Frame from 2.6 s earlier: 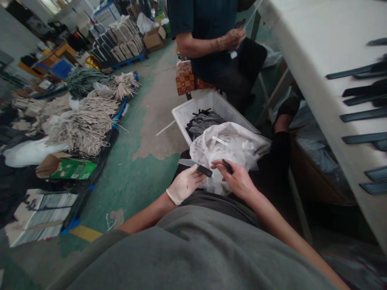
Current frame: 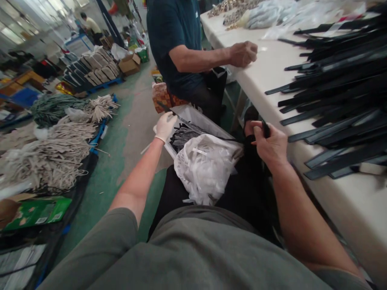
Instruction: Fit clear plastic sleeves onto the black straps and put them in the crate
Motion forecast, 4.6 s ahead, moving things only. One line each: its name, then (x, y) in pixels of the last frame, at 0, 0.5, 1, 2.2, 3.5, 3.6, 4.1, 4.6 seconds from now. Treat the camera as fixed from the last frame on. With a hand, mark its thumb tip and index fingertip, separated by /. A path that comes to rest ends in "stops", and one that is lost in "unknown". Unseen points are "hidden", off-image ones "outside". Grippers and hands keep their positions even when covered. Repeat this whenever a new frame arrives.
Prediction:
black strap: (265, 130) (232, 178) (250, 168) (211, 160) (211, 181) (207, 184) (195, 192) (196, 186)
black strap: (265, 130) (233, 178) (251, 169) (212, 160) (213, 181) (209, 184) (199, 191) (201, 178)
black strap: (265, 130) (233, 179) (252, 169) (214, 161) (215, 181) (210, 184) (212, 183) (216, 178)
left hand: (176, 117)/(174, 115) (228, 184)/(236, 182) unknown
right hand: (253, 127)/(244, 123) (219, 180)/(207, 178) (246, 183)/(238, 186) (205, 174)/(207, 177) (212, 186)/(206, 196) (212, 184)/(204, 195) (202, 194)/(207, 195) (204, 186)/(211, 191)

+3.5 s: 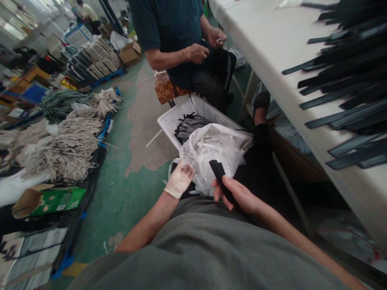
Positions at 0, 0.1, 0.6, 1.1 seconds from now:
black strap: (217, 172) (212, 175) (200, 183) (201, 177)
black strap: (219, 172) (214, 175) (204, 182) (206, 169)
right hand: (218, 177)/(211, 187) (218, 175)/(210, 187) (208, 186)/(212, 186) (209, 177)/(217, 182)

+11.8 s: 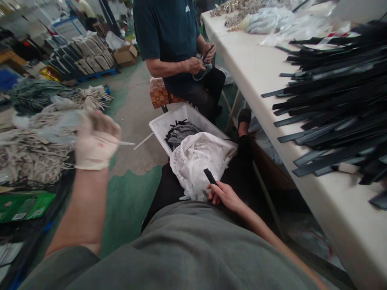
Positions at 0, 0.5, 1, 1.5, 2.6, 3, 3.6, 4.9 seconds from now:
black strap: (210, 177) (193, 179) (192, 179) (193, 181) (184, 176) (179, 178) (178, 180) (188, 182)
black strap: (210, 177) (195, 179) (193, 179) (200, 180) (199, 177) (193, 176) (186, 177) (196, 179)
clear plastic sleeve: (100, 137) (166, 177) (166, 175) (168, 178) (158, 167) (149, 167) (162, 173) (167, 173)
left hand: (81, 120)/(97, 112) (178, 166)/(181, 169) (186, 170)/(187, 172) (183, 171)/(186, 173) (170, 167)/(170, 169) (166, 169)/(168, 171) (169, 173)/(174, 175) (180, 173)/(186, 177)
right hand: (209, 185)/(208, 189) (194, 187)/(197, 197) (191, 186)/(194, 196) (198, 186)/(203, 192) (194, 184)/(199, 187) (187, 182)/(193, 187) (184, 181)/(191, 188) (193, 184)/(199, 191)

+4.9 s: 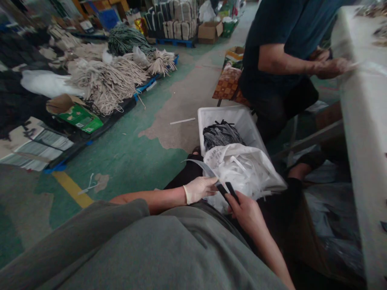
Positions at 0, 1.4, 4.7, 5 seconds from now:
black strap: (221, 188) (213, 211) hidden hidden
black strap: (232, 191) (286, 189) (274, 169) (298, 173)
clear plastic sleeve: (204, 167) (208, 198) hidden hidden
left hand: (218, 176)/(220, 181) (223, 163)/(228, 168) unknown
right hand: (226, 193)/(228, 204) (266, 184)/(250, 179) (268, 179)/(262, 177) (289, 183)/(275, 178)

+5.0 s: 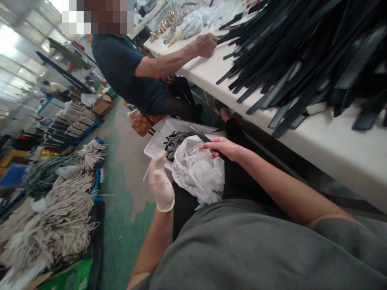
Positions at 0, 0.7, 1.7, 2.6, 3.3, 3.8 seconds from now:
black strap: (201, 136) (190, 151) (200, 145) (194, 186) (192, 187) (188, 186)
clear plastic sleeve: hidden hidden (186, 184) (168, 185) (170, 182) (166, 189)
left hand: (185, 169)/(190, 165) (203, 175)/(206, 173) (179, 174)/(183, 178) (172, 179)/(178, 181) (177, 178)/(181, 181) (173, 185)/(177, 185)
right hand: (204, 146)/(200, 149) (198, 163)/(196, 165) (199, 158)/(196, 161) (203, 196)/(214, 206) (200, 195)/(212, 205) (195, 186)/(188, 180)

